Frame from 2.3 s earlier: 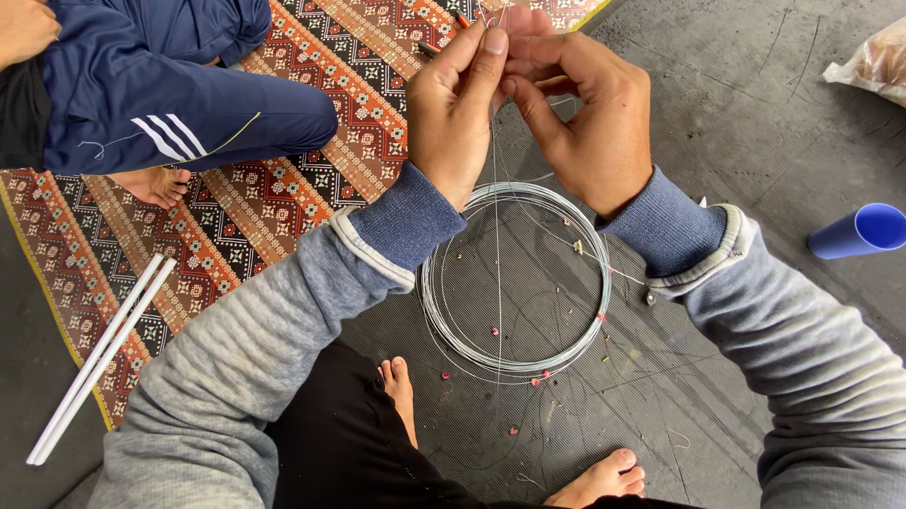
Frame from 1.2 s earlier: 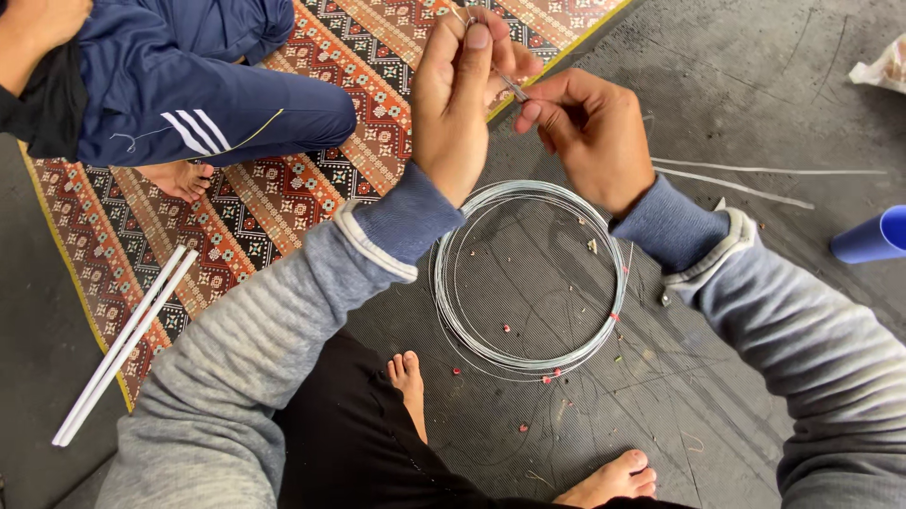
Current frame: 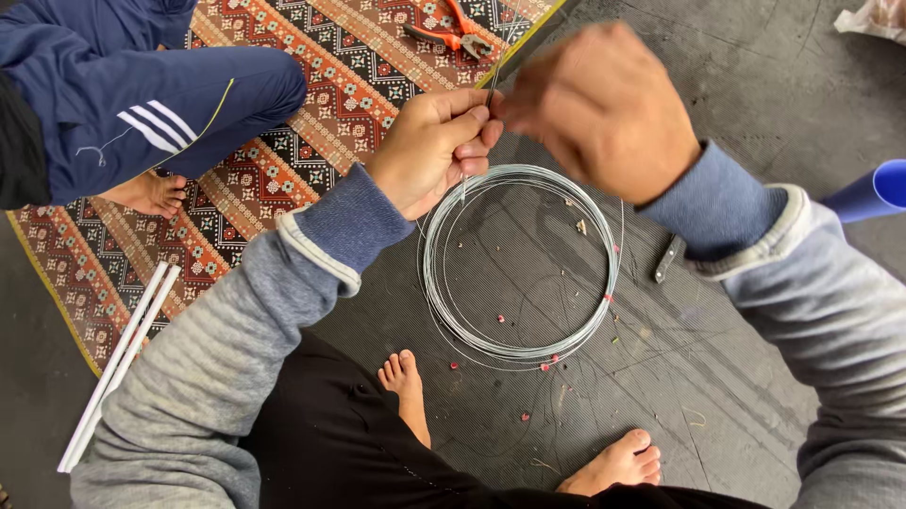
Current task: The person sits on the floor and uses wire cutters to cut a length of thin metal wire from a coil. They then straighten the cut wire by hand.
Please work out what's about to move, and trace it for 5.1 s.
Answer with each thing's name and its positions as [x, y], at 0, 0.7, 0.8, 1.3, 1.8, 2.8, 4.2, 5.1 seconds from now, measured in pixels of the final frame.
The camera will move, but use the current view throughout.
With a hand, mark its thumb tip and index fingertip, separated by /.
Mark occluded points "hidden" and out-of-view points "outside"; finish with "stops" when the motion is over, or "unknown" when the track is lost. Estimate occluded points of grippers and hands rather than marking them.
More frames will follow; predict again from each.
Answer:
bunch of thin cut wire strands: [494, 88] [480, 90] [477, 87] [446, 73] [457, 63] [458, 43] [466, 44] [466, 48]
left hand: [487, 112]/[505, 117] [483, 96]/[505, 94] [479, 89]/[499, 88] [449, 48]/[474, 43] [462, 53]/[483, 44] [463, 52]/[490, 43] [469, 58]/[495, 37] [471, 66]/[499, 43]
right hand: [525, 137]/[508, 113] [493, 181]/[463, 175] [496, 180]/[468, 175] [476, 148]/[465, 150] [469, 159]/[465, 148] [478, 154]/[464, 149] [474, 149]/[471, 142] [465, 158]/[462, 138]

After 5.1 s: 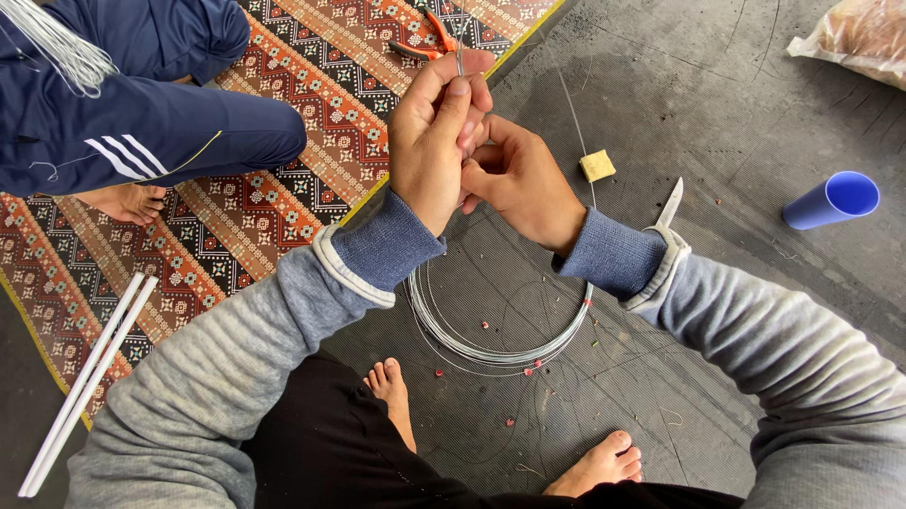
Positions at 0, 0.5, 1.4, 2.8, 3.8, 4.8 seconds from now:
bunch of thin cut wire strands: [460, 68] [457, 76] [503, 130] [505, 175] [539, 168] [539, 176]
left hand: [465, 83]/[491, 62] [459, 81]/[491, 72] [469, 144]/[470, 162] [426, 202]/[429, 219] [411, 199]/[418, 209] [405, 204]/[407, 217]
right hand: [460, 169]/[457, 151] [459, 193]/[461, 182] [512, 164]/[497, 141] [521, 169]/[503, 164] [579, 163]/[568, 149] [619, 168]/[610, 155]

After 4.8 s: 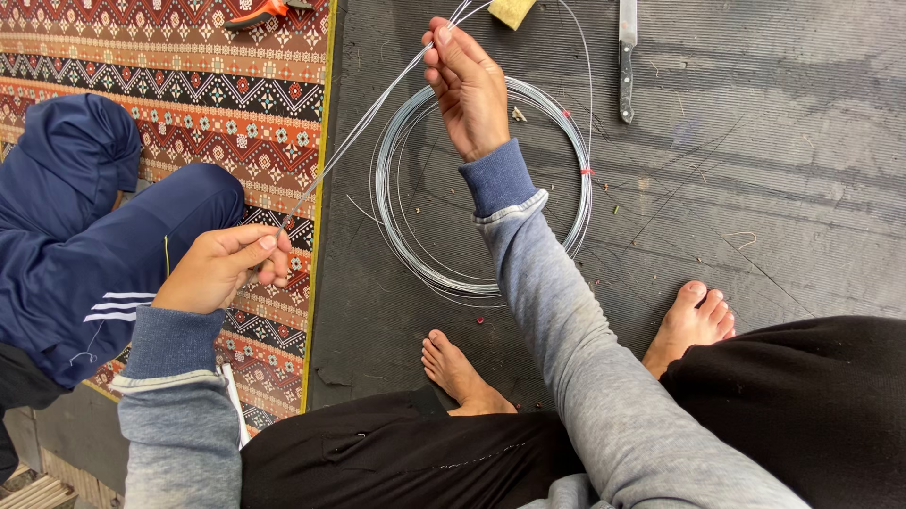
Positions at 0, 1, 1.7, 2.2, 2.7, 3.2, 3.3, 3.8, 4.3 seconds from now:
bunch of thin cut wire strands: [371, 113] [276, 179] [276, 179] [289, 172] [290, 170] [246, 160] [248, 160] [260, 162] [283, 164]
left hand: [270, 242]/[288, 248] [260, 235]/[280, 243] [259, 235]/[289, 236] [266, 237]/[298, 233] [260, 233]/[286, 226] [232, 156]/[253, 141] [236, 152]/[257, 136] [240, 150]/[269, 141] [267, 181]/[276, 160]
right hand: [445, 35]/[431, 22] [427, 55]/[410, 58] [321, 105]/[309, 106] [322, 82]/[318, 90] [329, 66]/[320, 74] [259, 203]/[265, 192] [253, 208]/[264, 197] [275, 209]/[268, 199] [290, 188]/[283, 177]

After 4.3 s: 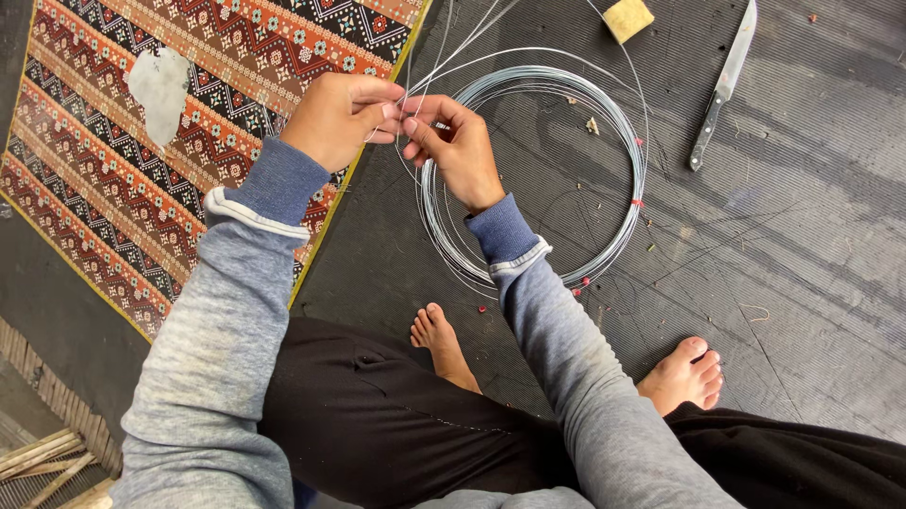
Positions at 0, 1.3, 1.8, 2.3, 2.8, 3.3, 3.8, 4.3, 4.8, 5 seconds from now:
bunch of thin cut wire strands: [409, 96] [412, 83] [423, 81] [432, 76] [448, 73] [480, 80] [495, 68] stops
left hand: [389, 106]/[401, 90] [403, 89]/[413, 78] [414, 90]/[426, 74] [418, 85]/[430, 72] [433, 92]/[444, 76] [455, 110]/[461, 106] [443, 115]/[446, 117] [437, 112]/[442, 115] [428, 106]/[438, 113] [427, 108]/[426, 110]
right hand: [408, 122]/[402, 109] [425, 110]/[414, 91] [430, 105]/[421, 88] [428, 107]/[427, 87] [424, 109]/[442, 79] [473, 77]/[465, 82] [498, 55]/[490, 58] [499, 54]/[489, 58] [504, 52]/[491, 56] [507, 49]/[496, 54]

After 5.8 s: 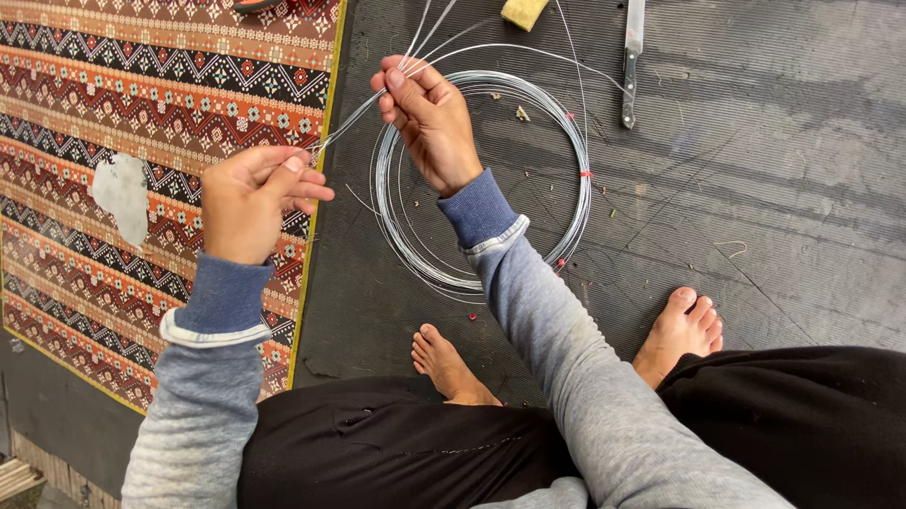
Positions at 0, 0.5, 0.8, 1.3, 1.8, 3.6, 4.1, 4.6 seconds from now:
bunch of thin cut wire strands: [379, 93] [374, 96] [319, 122] [302, 133] [325, 161] [219, 228] stops
coil of silver wire: [481, 184] [481, 184] [481, 184] [481, 184] [481, 184] [532, 169] [534, 188] [527, 186]
left hand: [293, 159]/[306, 154] [225, 216]/[238, 204] [119, 263]/[125, 256] [90, 308]/[101, 306] [213, 197]/[205, 168] [347, 203]/[355, 200] stops
right hand: [398, 74]/[385, 61] [430, 56]/[410, 35] [431, 59]/[411, 40] [414, 62]/[391, 45] [341, 131]/[324, 124] unknown

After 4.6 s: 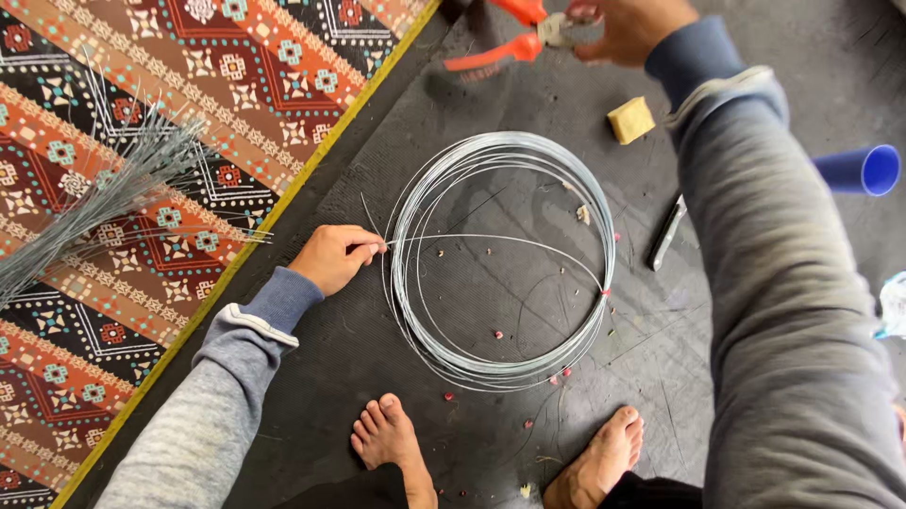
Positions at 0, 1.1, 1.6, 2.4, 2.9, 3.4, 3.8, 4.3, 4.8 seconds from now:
orange-handled wire cutters: hidden [650, 99] [782, 249] [617, 191] [705, 324] [538, 327] [528, 282] [530, 268] [527, 275]
coil of silver wire: [501, 262] [519, 248] [569, 313] [587, 299] [552, 289] [543, 298] [523, 293] [504, 286] [499, 283]
left hand: [374, 248]/[384, 245] [406, 226]/[413, 226] [518, 297]/[513, 289] [475, 276]/[467, 267] [441, 217]/[434, 210] [439, 179]/[430, 170] [475, 178]/[461, 175] [478, 195]/[470, 194] [473, 191]/[468, 192]

